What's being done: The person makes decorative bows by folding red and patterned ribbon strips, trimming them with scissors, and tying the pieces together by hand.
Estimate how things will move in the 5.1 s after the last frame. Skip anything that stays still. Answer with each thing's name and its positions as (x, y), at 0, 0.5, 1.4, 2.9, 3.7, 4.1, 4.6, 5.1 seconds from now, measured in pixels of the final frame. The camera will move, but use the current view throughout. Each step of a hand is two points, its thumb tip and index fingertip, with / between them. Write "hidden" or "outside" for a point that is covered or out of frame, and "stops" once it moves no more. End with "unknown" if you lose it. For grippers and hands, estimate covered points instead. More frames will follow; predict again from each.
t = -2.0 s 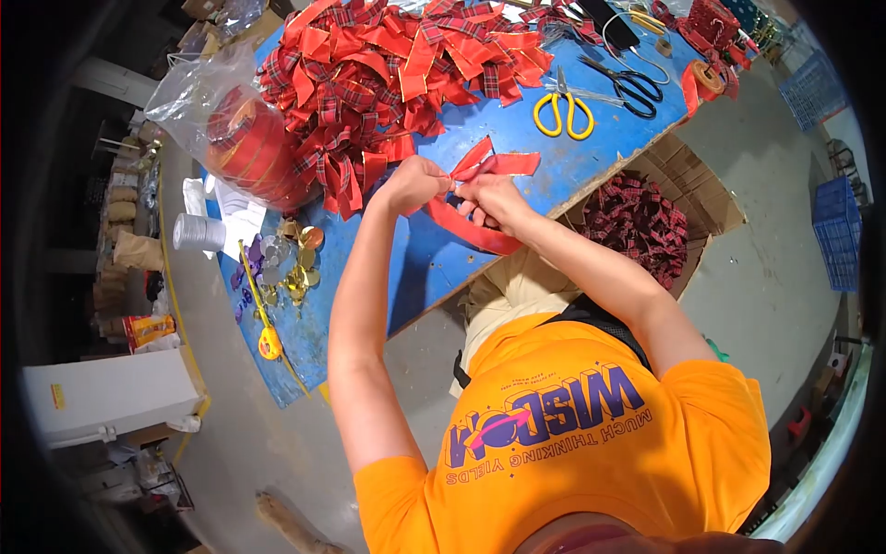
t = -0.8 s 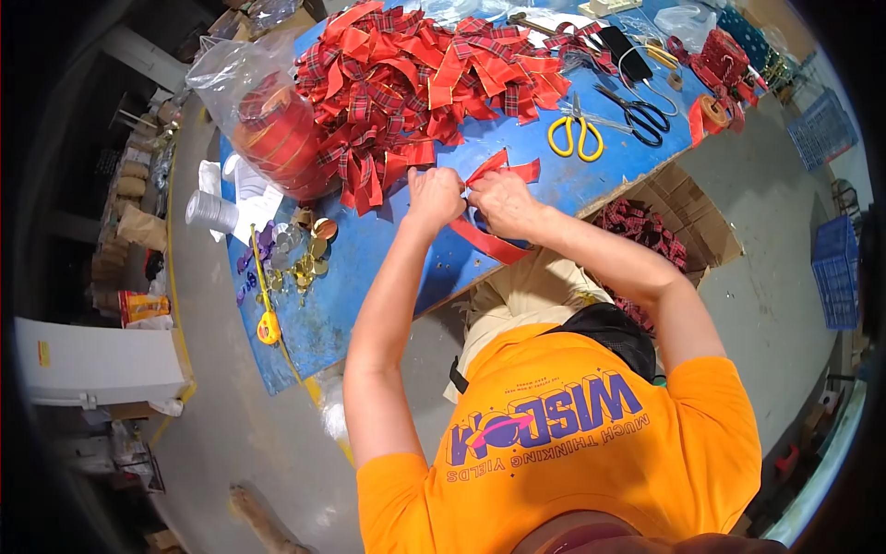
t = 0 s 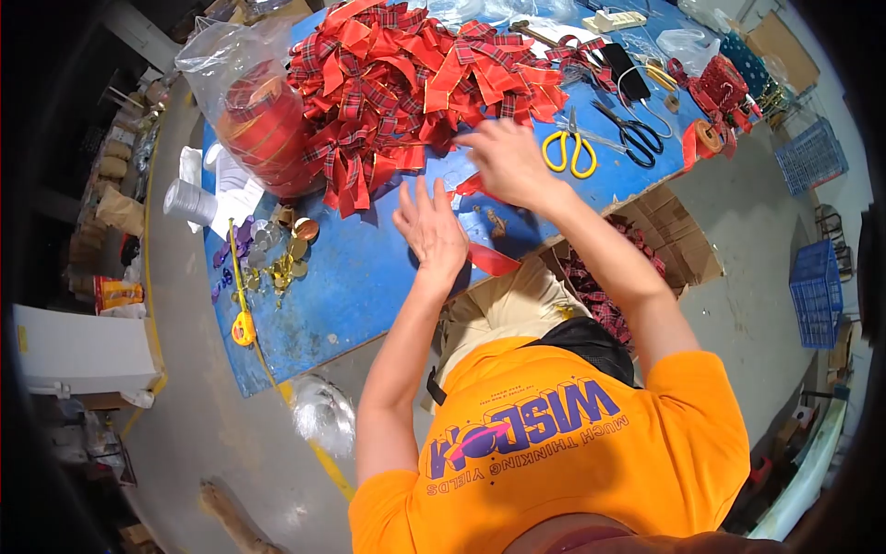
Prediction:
red ribbon bow with gold edges: (464, 197) (451, 204) (466, 216) (455, 208) (454, 208) (454, 207) stops
yellow-handled scissors: (569, 144) (569, 144) (569, 144) (567, 194) (498, 274) (495, 270) (487, 272) (494, 276)
left hand: (447, 213)/(440, 183) (448, 228)/(447, 223) (487, 281)/(494, 280) (465, 285)/(468, 293) (453, 288)/(462, 290) (448, 286)/(456, 287) (449, 287)/(458, 287) (451, 306)/(458, 307)
right hand: (470, 154)/(470, 151) (498, 198)/(513, 189) (495, 268)/(493, 271) (555, 200)/(553, 185) (491, 292)/(508, 269) (492, 292)/(508, 267) (484, 293)/(497, 270) (497, 281)/(494, 263)

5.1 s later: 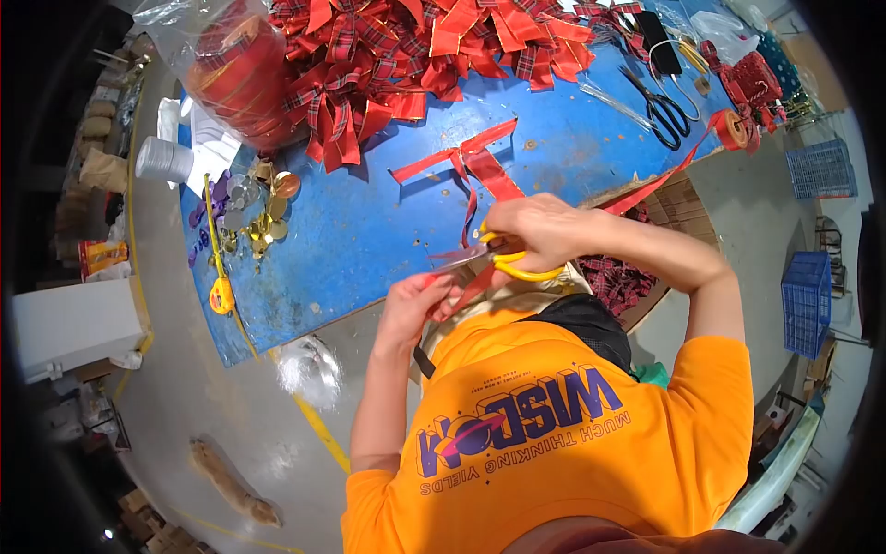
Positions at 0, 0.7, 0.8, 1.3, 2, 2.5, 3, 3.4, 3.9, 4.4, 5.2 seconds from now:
red ribbon bow with gold edges: (460, 159) (460, 159) (473, 156) (482, 160) (501, 156) stops
plaid ribbon bow: hidden hidden hidden hidden (652, 48) (662, 11) (617, 108) (487, 174) (487, 169) (454, 157) (457, 149)
yellow-handled scissors: (501, 255) (599, 139) stops
left hand: (448, 281)/(455, 282) (444, 250)/(435, 242) (464, 166)/(462, 145) (461, 155)/(462, 141) (505, 244)/(522, 221) (489, 248)/(504, 229) (491, 164)/(487, 149) (491, 187)/(489, 172) (498, 188)/(487, 180) (464, 157)/(459, 166) (461, 135)/(460, 149)
right hand: (503, 261)/(502, 240) (531, 150)/(534, 149) (497, 152)/(503, 154) (501, 153)/(503, 154) (643, 65)/(658, 49) (685, 19)/(681, 21) (633, 130)/(613, 100) (522, 206)/(502, 208) (548, 181)/(542, 140) (528, 144)/(522, 140) (462, 217)/(462, 216)

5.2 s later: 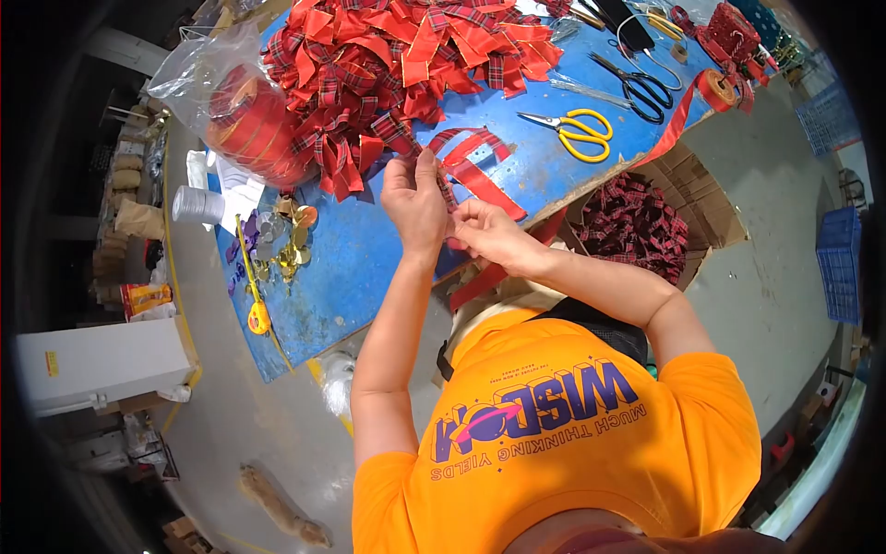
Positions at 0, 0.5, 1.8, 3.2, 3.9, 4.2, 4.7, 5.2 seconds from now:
red ribbon bow with gold edges: (464, 166) (464, 166) (464, 166) (464, 166) (464, 166) (464, 166) (476, 122) (472, 128)
plaid ribbon bow: (426, 163) (439, 174) (472, 214) (498, 222) (493, 210) (478, 196) (466, 168) (460, 161)
left hand: (424, 151)/(428, 163) (424, 158)/(428, 163) (463, 221)/(464, 212) (478, 230)/(486, 224) (482, 219)/(480, 219) (465, 190)/(461, 194) (457, 174)/(443, 162) (450, 167)/(438, 149)
right hand: (443, 221)/(450, 222) (451, 231)/(459, 259) (491, 222)/(490, 206) (475, 191)/(480, 200) (462, 191)/(477, 202) (458, 158)/(462, 178) (476, 165)/(472, 165) (474, 162)/(475, 159)

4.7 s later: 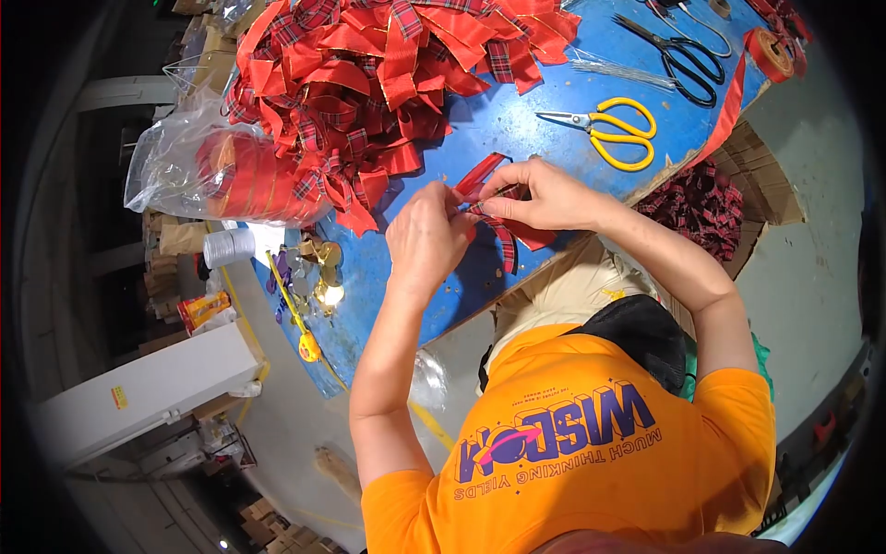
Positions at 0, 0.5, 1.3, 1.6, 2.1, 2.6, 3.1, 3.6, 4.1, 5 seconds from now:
plaid ribbon bow: (478, 212) (470, 199) (466, 196) (462, 207) (467, 204) (469, 199) (467, 204) (467, 199) stops
left hand: (470, 217)/(451, 204) (461, 206)/(443, 186) (467, 204)/(450, 198) (465, 207)/(447, 195) (471, 195)/(446, 186) (465, 202)/(454, 200) (464, 203)/(462, 188) (459, 204)/(459, 190) stops
right hand: (488, 208)/(486, 200) (488, 195)/(490, 186) (487, 237)/(491, 211) (462, 248)/(468, 256) (469, 260)/(479, 266) (469, 263)/(476, 266) (474, 257)/(485, 265) (476, 256)/(483, 259) (477, 257)/(486, 266) (505, 208)/(523, 198)

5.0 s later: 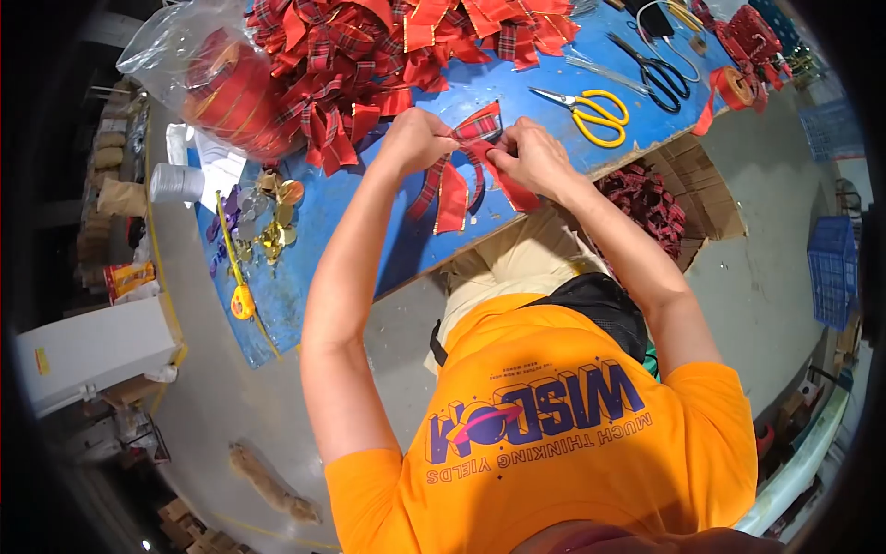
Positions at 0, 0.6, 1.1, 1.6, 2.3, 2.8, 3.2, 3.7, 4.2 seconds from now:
red ribbon bow with gold edges: (460, 150) (464, 154) (458, 149) (459, 150) (458, 146) (464, 149) (458, 129) (472, 176) (447, 328)
plaid ribbon bow: (460, 143) (464, 144) (458, 143) (460, 141) (461, 138) (468, 142) (458, 124) (452, 162) (409, 368)
left hand: (452, 148)/(446, 139) (454, 148)/(448, 143) (456, 146)/(445, 144) (454, 142)/(447, 145) (456, 141)/(443, 142) (448, 145)/(446, 139) (438, 127)/(440, 122) (419, 167)/(444, 156) (441, 314)/(439, 297)
right hand: (492, 156)/(509, 152) (480, 156)/(487, 161) (480, 174)/(481, 168) (454, 170)/(449, 190) (445, 211)/(450, 225) (504, 111)/(497, 93) (491, 105)/(486, 104) (475, 137)/(411, 128) (553, 140)/(524, 127)

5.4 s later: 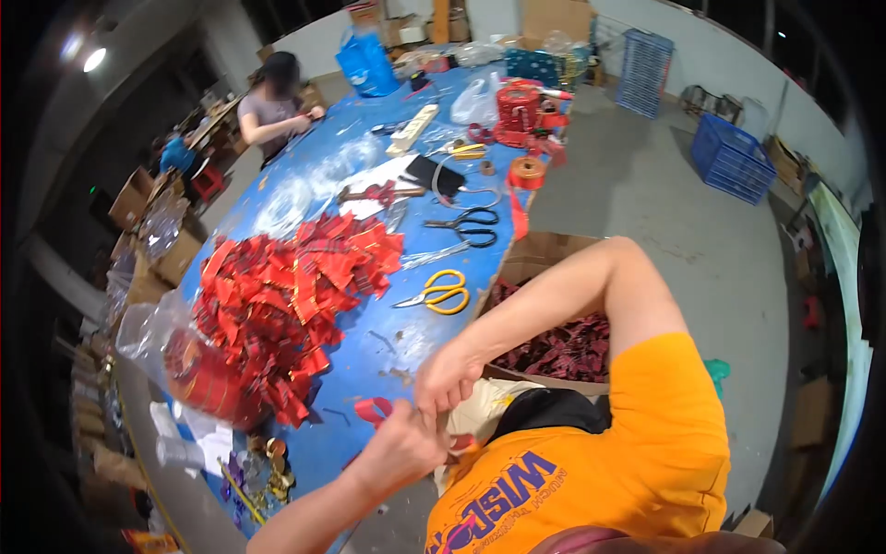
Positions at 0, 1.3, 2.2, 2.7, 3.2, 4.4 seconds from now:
red ribbon bow with gold edges: (415, 429) (418, 430) (387, 420) (351, 387) (366, 413) (371, 538)
plaid ribbon bow: (377, 410) hidden hidden hidden hidden outside
black scissors: (465, 226) (465, 226) (461, 227) (468, 213) (404, 355) (405, 479)
thin silver twist tie: hidden (401, 408) (372, 389) hidden hidden hidden
left hand: (425, 438)/(423, 440) (415, 430)/(415, 418) (383, 422)/(385, 414) (326, 385)/(331, 373) (348, 405)/(349, 393) (357, 542)/(355, 540)
right hand: (419, 419)/(428, 415) (398, 401)/(406, 396) (473, 215)/(473, 213) (470, 201)/(470, 195) (419, 381)/(411, 347) (404, 490)/(395, 484)

